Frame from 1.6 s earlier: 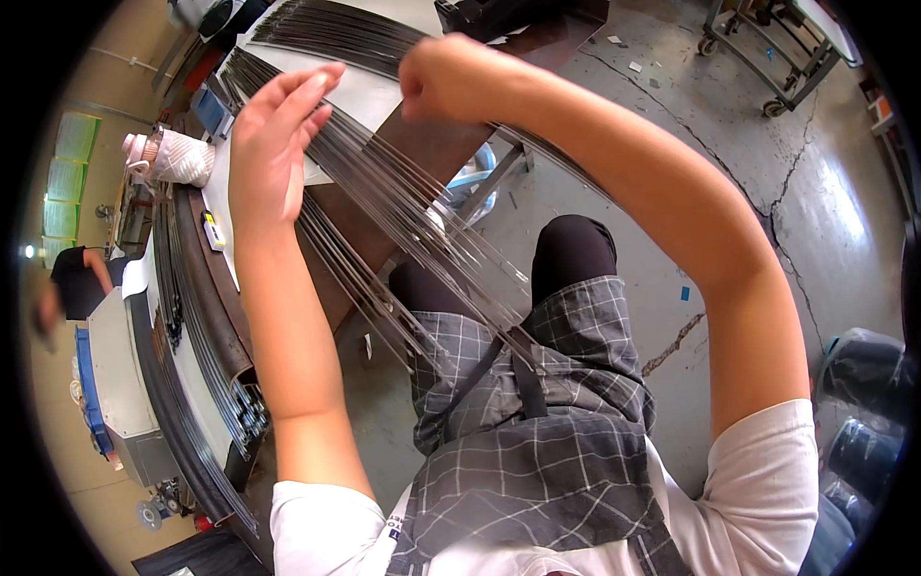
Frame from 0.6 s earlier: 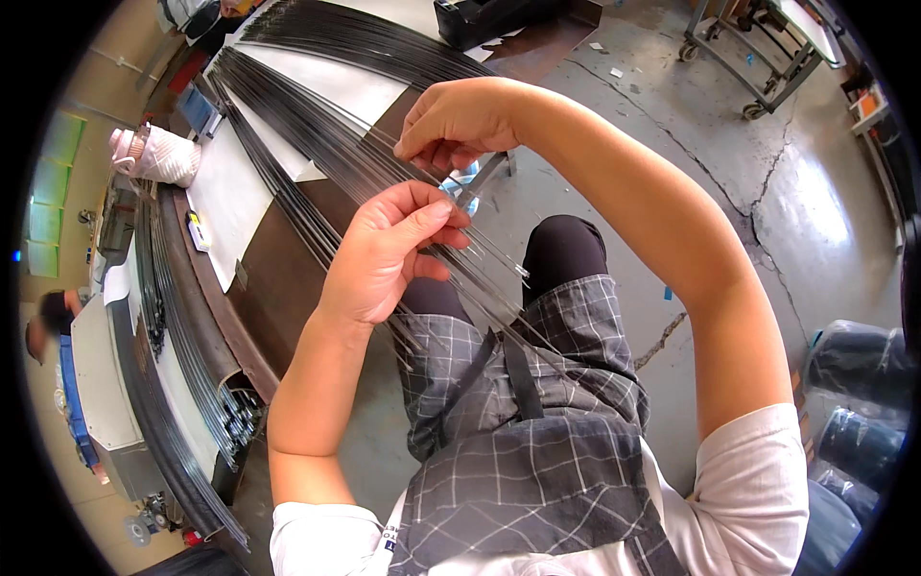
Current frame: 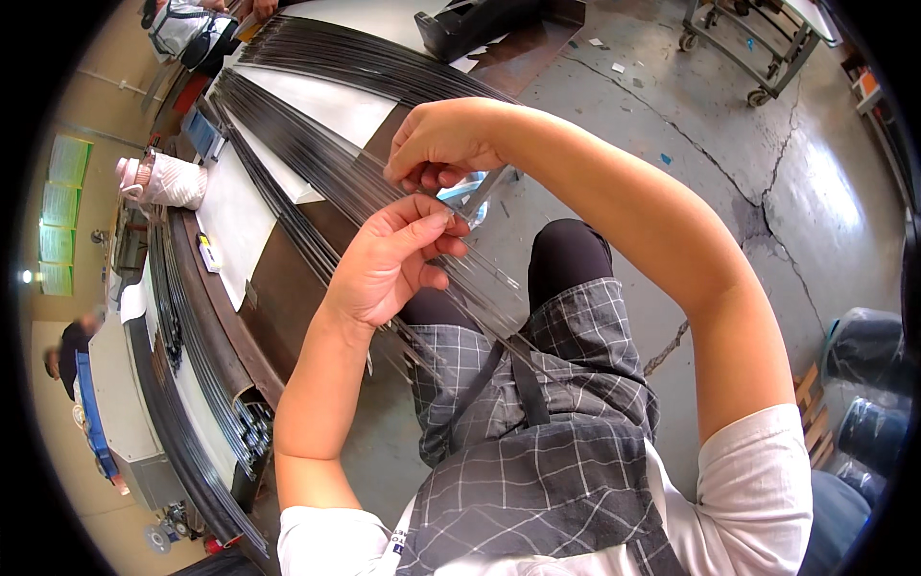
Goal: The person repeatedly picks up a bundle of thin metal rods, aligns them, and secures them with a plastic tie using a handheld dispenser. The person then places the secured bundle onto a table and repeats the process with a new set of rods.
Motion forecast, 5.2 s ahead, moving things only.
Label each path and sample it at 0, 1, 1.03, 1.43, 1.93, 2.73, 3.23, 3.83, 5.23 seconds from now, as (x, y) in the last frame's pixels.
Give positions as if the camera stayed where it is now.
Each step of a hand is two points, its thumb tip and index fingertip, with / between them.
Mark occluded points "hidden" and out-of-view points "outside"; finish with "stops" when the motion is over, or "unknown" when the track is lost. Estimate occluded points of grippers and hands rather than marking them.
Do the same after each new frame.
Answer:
thin metal rod: (377, 167) (366, 152) (366, 152) (371, 162) (367, 161) (361, 150) (336, 143) (454, 126) hidden
left hand: (435, 212)/(447, 216) (429, 204)/(458, 201) (424, 205)/(454, 204) (397, 191)/(452, 229) (434, 227)/(449, 237) (445, 225)/(461, 232) (476, 193)/(483, 198) (451, 89)/(460, 103) (423, 33)/(419, 38)
right hand: (389, 181)/(400, 185) (386, 169)/(398, 174) (384, 168)/(397, 175) (384, 175)/(403, 177) (382, 174)/(402, 181) (389, 170)/(386, 190) (390, 153)/(383, 174) (544, 171)/(561, 165) outside

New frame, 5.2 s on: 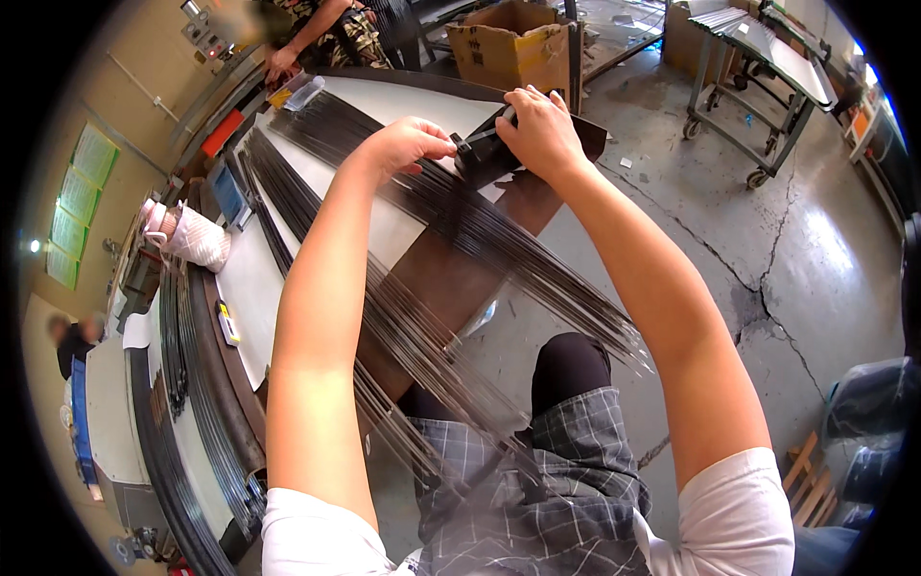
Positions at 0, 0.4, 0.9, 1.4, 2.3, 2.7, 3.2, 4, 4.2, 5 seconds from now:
thin metal rod: hidden hidden (361, 387) (366, 387) (368, 398) (371, 397) (366, 400) (356, 397) (358, 397) (341, 403)
left hand: (454, 148)/(450, 151) (370, 192)/(369, 185) (333, 459)/(344, 459) (405, 463)/(415, 463) (426, 466)/(435, 470) (430, 466)/(437, 467) (429, 464)/(434, 464) (407, 474)/(418, 478) (407, 478)/(416, 482) (408, 492)/(421, 492)
right hand: (503, 117)/(514, 105) (494, 121)/(508, 91) (398, 389)/(404, 377) (390, 407)/(406, 397) (396, 415)/(412, 419) (398, 413)/(413, 419) (392, 419)/(405, 423) (375, 429)/(398, 433) (374, 429)/(395, 435) (366, 452)/(379, 453)

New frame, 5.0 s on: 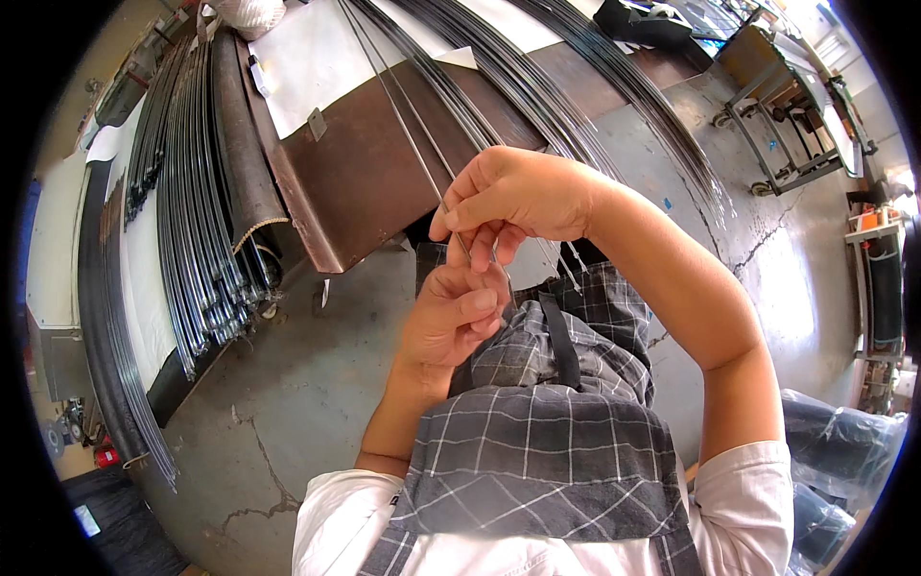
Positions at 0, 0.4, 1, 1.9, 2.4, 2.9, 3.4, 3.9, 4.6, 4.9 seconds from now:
thin metal rod: (422, 161) (404, 153) (418, 152) hidden hidden hidden hidden hidden hidden hidden
left hand: (487, 295)/(493, 303) (475, 298)/(468, 318) (410, 303)/(429, 317) (608, 3)/(600, 4) (593, 3)/(582, 2) outside (405, 264)/(413, 267) (498, 268)/(498, 273) (503, 258)/(504, 272) (505, 258)/(500, 272)
right hand: (451, 224)/(452, 238) (448, 233)/(442, 242) (658, 52)/(654, 61) outside/(641, 6) (640, 4)/outside (637, 4)/outside (475, 198)/(490, 203) (480, 196)/(496, 206) (477, 189)/(483, 195) (478, 188)/(486, 195)

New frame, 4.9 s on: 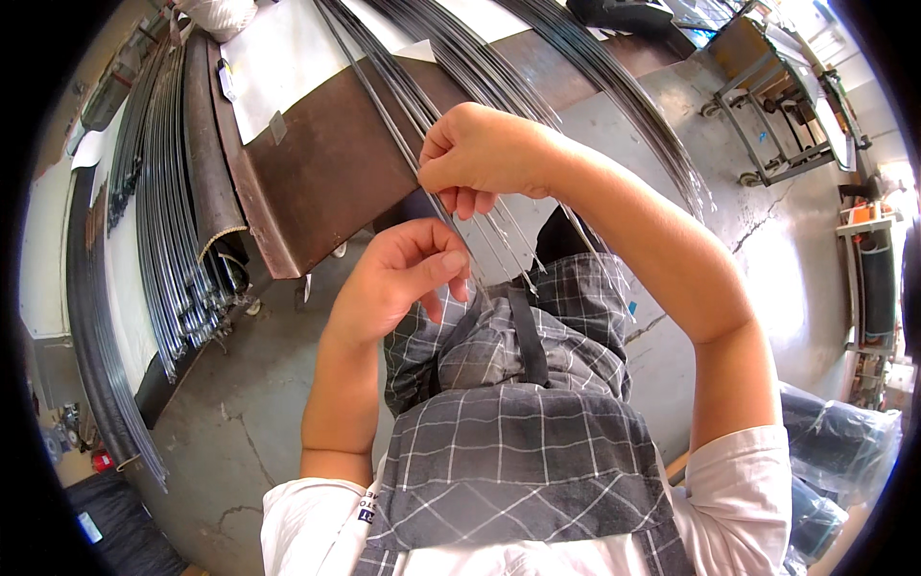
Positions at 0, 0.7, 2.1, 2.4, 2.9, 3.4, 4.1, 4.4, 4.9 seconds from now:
thin metal rod: (401, 147) (400, 141) (377, 150) (369, 147) (353, 155) (373, 147) stops
left hand: (461, 253)/(458, 268) (464, 247)/(462, 259) (430, 273)/(441, 281) (427, 279)/(446, 291) (417, 278)/(423, 301) (369, 175)/(376, 189) outside outside outside
right hand: (434, 183)/(444, 190) (431, 180)/(442, 191) (392, 203)/(402, 217) (396, 206)/(389, 220) (420, 199)/(420, 207) outside outside outside outside

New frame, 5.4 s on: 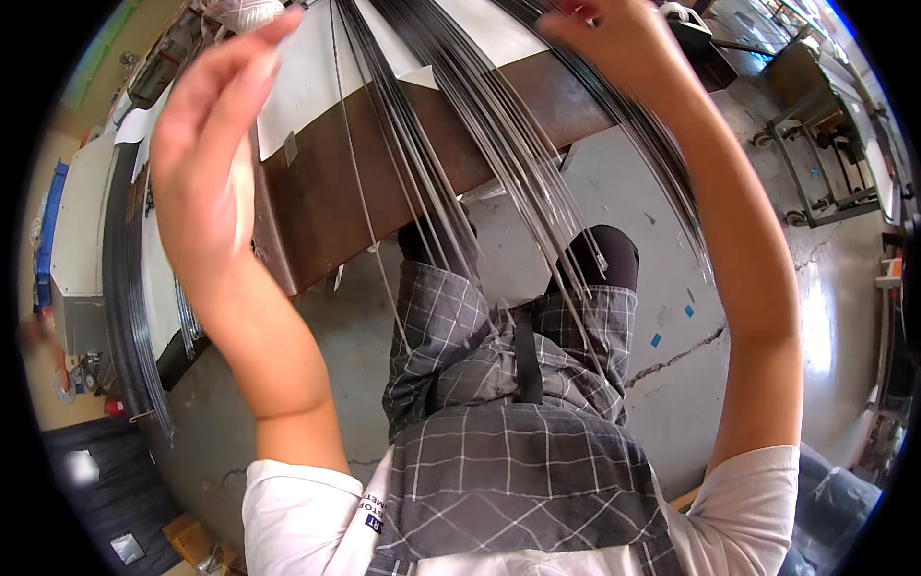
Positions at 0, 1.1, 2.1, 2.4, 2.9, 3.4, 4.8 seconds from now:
thin metal rod: hidden (448, 193) (428, 178) (430, 179) (434, 179) (434, 177) (421, 175)
left hand: (237, 78)/(270, 47) (467, 289)/(469, 292) (466, 284)/(464, 291) (468, 284)/(464, 290) (470, 282)/(465, 285) (470, 284)/(465, 282) (430, 272)/(454, 299)
right hand: (551, 29)/(561, 0) (483, 220)/(501, 227) (452, 209)/(461, 218) (452, 207)/(459, 218) (454, 206)/(462, 217) (451, 204)/(459, 215) (433, 210)/(444, 222)

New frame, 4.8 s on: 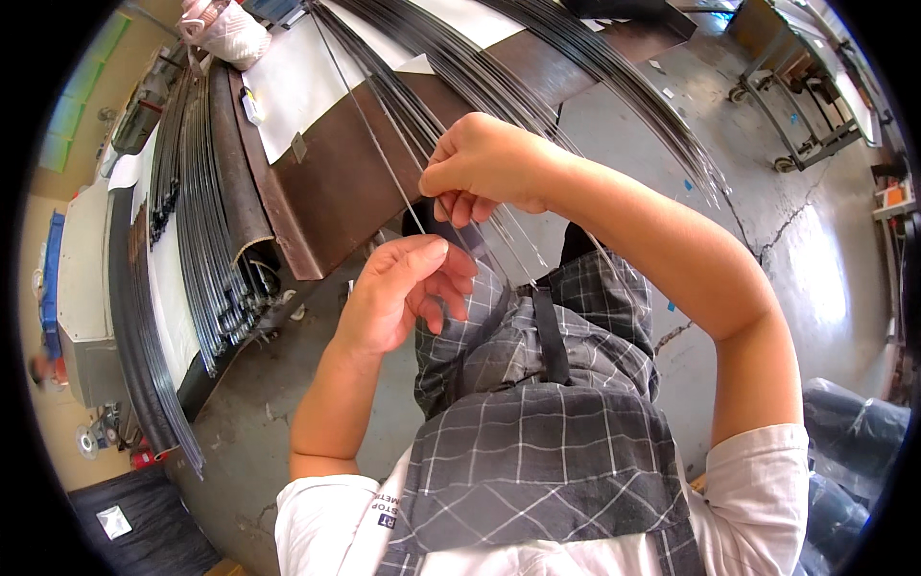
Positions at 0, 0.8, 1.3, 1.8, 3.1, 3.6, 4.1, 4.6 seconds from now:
thin metal rod: (412, 156) (401, 160) (399, 155) (379, 121) (420, 160) hidden hidden hidden
left hand: (434, 245)/(463, 272) (432, 259)/(445, 282) (443, 270)/(449, 278) (450, 270)/(471, 271) (445, 265)/(447, 298) (541, 33)/(540, 28) outside outside
right hand: (428, 186)/(441, 199) (412, 204)/(432, 215) (409, 189)/(417, 207) (407, 191)/(404, 207) (537, 117)/(525, 124) outside outside outside

